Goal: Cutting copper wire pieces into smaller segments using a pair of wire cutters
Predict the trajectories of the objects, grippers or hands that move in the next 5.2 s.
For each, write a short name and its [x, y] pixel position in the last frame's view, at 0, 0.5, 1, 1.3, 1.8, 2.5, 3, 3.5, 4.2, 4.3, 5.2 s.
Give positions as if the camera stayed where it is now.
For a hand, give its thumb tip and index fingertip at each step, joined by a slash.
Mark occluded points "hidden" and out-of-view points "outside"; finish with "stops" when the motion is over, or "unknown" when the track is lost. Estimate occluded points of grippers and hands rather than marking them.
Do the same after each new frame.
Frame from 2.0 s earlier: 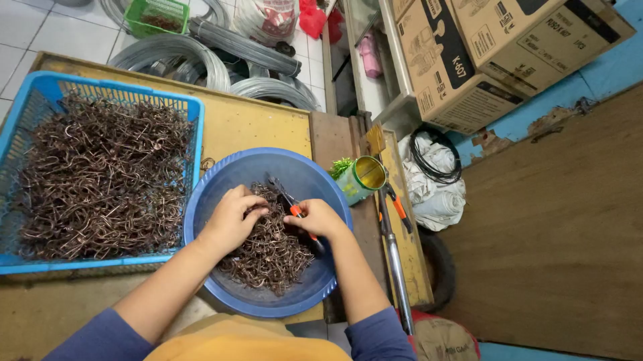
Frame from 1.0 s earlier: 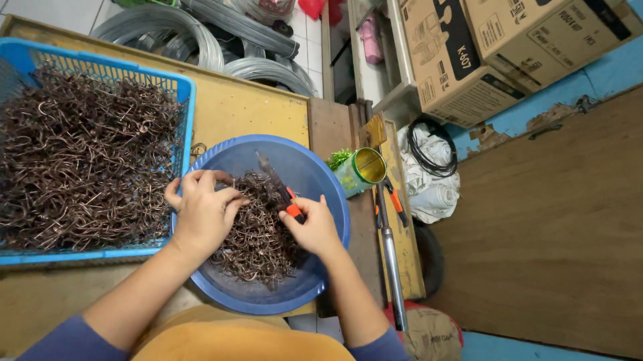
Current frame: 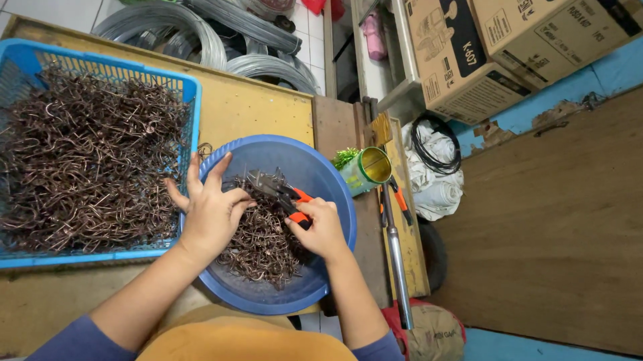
copper wire piece: [253, 199] [254, 199] [255, 200] [255, 200] [256, 201] [255, 201] [256, 203] [255, 202] [254, 201] [254, 201] [264, 187]
left hand: [252, 201]/[248, 204] [249, 202]/[247, 204] [251, 204]/[249, 206] [255, 205]/[252, 205] [255, 205]/[250, 204] [253, 206]/[249, 207] [255, 207]/[251, 207] [255, 206]/[250, 204] [254, 206]/[250, 205] [254, 206]/[249, 204] [250, 203]/[255, 186]
right hand: [287, 224]/[294, 216] [288, 225]/[292, 214] [286, 227]/[291, 215] [286, 227]/[291, 217] [291, 223]/[295, 215] [294, 219]/[298, 209] [296, 228]/[296, 185] [292, 224]/[294, 195] [291, 223]/[299, 210] [292, 223]/[298, 210] [300, 215]/[297, 176]

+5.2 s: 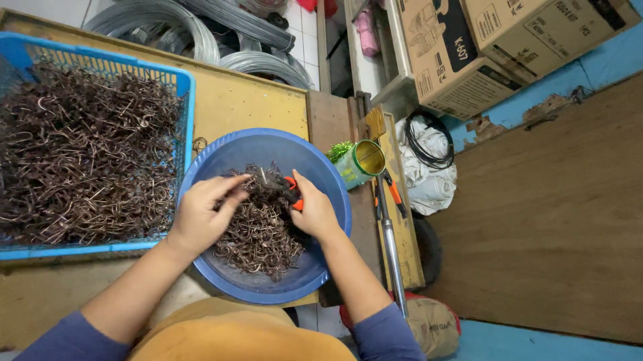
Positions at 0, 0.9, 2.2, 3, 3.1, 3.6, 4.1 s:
orange-handled wire cutters: [286, 191] [277, 196] [279, 197] [281, 197] [280, 198] stops
copper wire piece: hidden hidden hidden hidden hidden [147, 181] [163, 159]
left hand: [246, 195]/[250, 178] [165, 178]/[162, 174] [167, 183]/[163, 176] [156, 181]/[149, 163] [155, 187]/[150, 173] [144, 187]/[145, 174] [155, 160]/[156, 148]

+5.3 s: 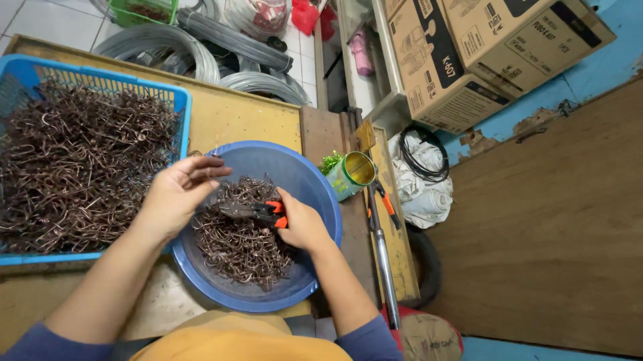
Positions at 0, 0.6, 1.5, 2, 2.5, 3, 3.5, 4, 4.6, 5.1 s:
orange-handled wire cutters: [265, 213] [270, 207] [283, 196] [281, 194] [281, 194] [276, 206] [276, 203] [270, 200] [267, 196] [267, 195]
copper wire piece: [219, 166] [225, 173] [238, 182] [242, 189] [240, 185] [233, 182] [234, 183] [229, 181] [223, 180] [222, 180]
left hand: [220, 189]/[220, 160] [229, 184]/[221, 171] [238, 199]/[227, 173] [236, 202]/[231, 165] [246, 214]/[230, 171] [240, 203]/[226, 181] [233, 187]/[228, 191] [224, 182]/[229, 191] [218, 177]/[226, 188] [217, 178]/[224, 190]
right hand: [281, 228]/[279, 188] [283, 225]/[280, 209] [291, 216]/[288, 204] [291, 212]/[287, 203] [294, 211]/[290, 203] [283, 224]/[280, 218] [283, 224]/[282, 217] [282, 221]/[280, 208] [282, 219]/[276, 201] [282, 213]/[278, 202]

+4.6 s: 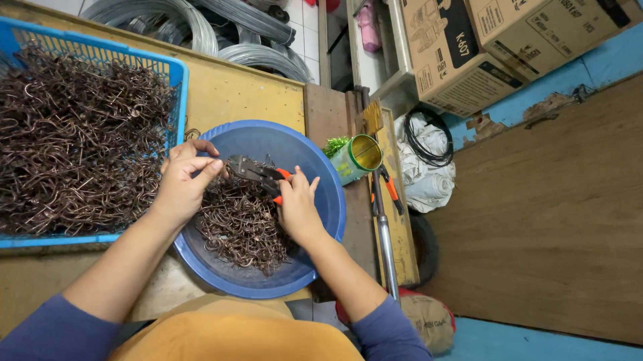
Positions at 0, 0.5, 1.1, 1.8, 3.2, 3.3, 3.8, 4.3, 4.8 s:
orange-handled wire cutters: [269, 179] [269, 178] [272, 180] [276, 182] [283, 187] [285, 184] [272, 187] [271, 180] [273, 182]
copper wire piece: [225, 163] [223, 164] [228, 165] [233, 166] [228, 154] [232, 155] [244, 138] [243, 139] [247, 143]
left hand: [219, 160]/[228, 172] [218, 161]/[226, 175] [222, 164]/[231, 176] [228, 171]/[233, 184] [231, 167]/[225, 165] [233, 171]/[228, 168] [249, 154]/[246, 158] [247, 155]/[244, 162] [244, 156]/[247, 168]
right hand: [285, 204]/[279, 185] [285, 198]/[282, 186] [284, 202]/[285, 166] [286, 206]/[288, 173] [283, 215]/[278, 201] [283, 213]/[269, 191] [272, 229]/[259, 197] [274, 223]/[270, 192] [276, 224]/[274, 195]

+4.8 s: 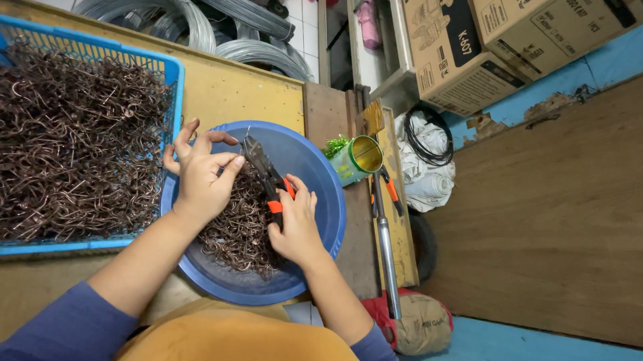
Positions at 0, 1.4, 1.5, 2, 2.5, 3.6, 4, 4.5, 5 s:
orange-handled wire cutters: [272, 183] [278, 181] [277, 180] [275, 183] [274, 183] [302, 176] [303, 179] [298, 180] [295, 184]
copper wire piece: [245, 144] [248, 151] [247, 151] [247, 155] [243, 155] [242, 150] [242, 143] [244, 164] hidden
left hand: [243, 158]/[245, 169] [249, 163]/[250, 174] [247, 163]/[249, 173] [249, 167]/[242, 174] [246, 165]/[238, 173] [241, 166]/[235, 170] [240, 164]/[235, 164] [239, 172]/[241, 165] [135, 175]/[102, 157]
right hand: [275, 227]/[273, 197] [283, 206]/[286, 186] [281, 205]/[285, 178] [271, 201]/[281, 186] [276, 202]/[283, 192] [301, 188]/[309, 176] [298, 192]/[309, 177] [296, 197]/[310, 161] [295, 200]/[308, 166]

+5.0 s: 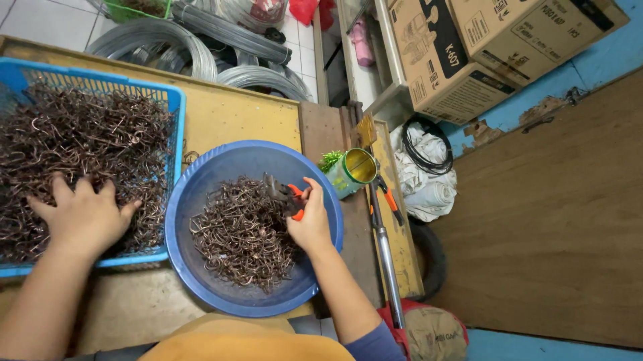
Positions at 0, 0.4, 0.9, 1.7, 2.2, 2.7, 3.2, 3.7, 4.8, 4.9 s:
orange-handled wire cutters: [291, 200] [296, 196] [297, 196] [295, 200] [292, 200] [294, 198] [295, 198] [298, 196] [300, 194] [303, 192]
copper wire piece: hidden hidden hidden hidden hidden [132, 181] [105, 168] [230, 199] [234, 199] [226, 197]
left hand: [141, 199]/[111, 184] [132, 204]/[121, 200] [123, 198]/[118, 200] [137, 208]/[145, 190] [156, 214]/[153, 192] [130, 184]/[126, 175] [98, 169]/[101, 161] [219, 219]/[224, 204] [228, 204]/[225, 187] [224, 203]/[215, 190]
right hand: [292, 215]/[303, 181] [295, 209]/[309, 175] [293, 209]/[309, 178] [296, 213]/[303, 178] [294, 214]/[300, 179] [293, 211]/[302, 179] [293, 212]/[302, 180] [296, 210]/[302, 183] [296, 213]/[301, 192] [298, 209]/[304, 200]

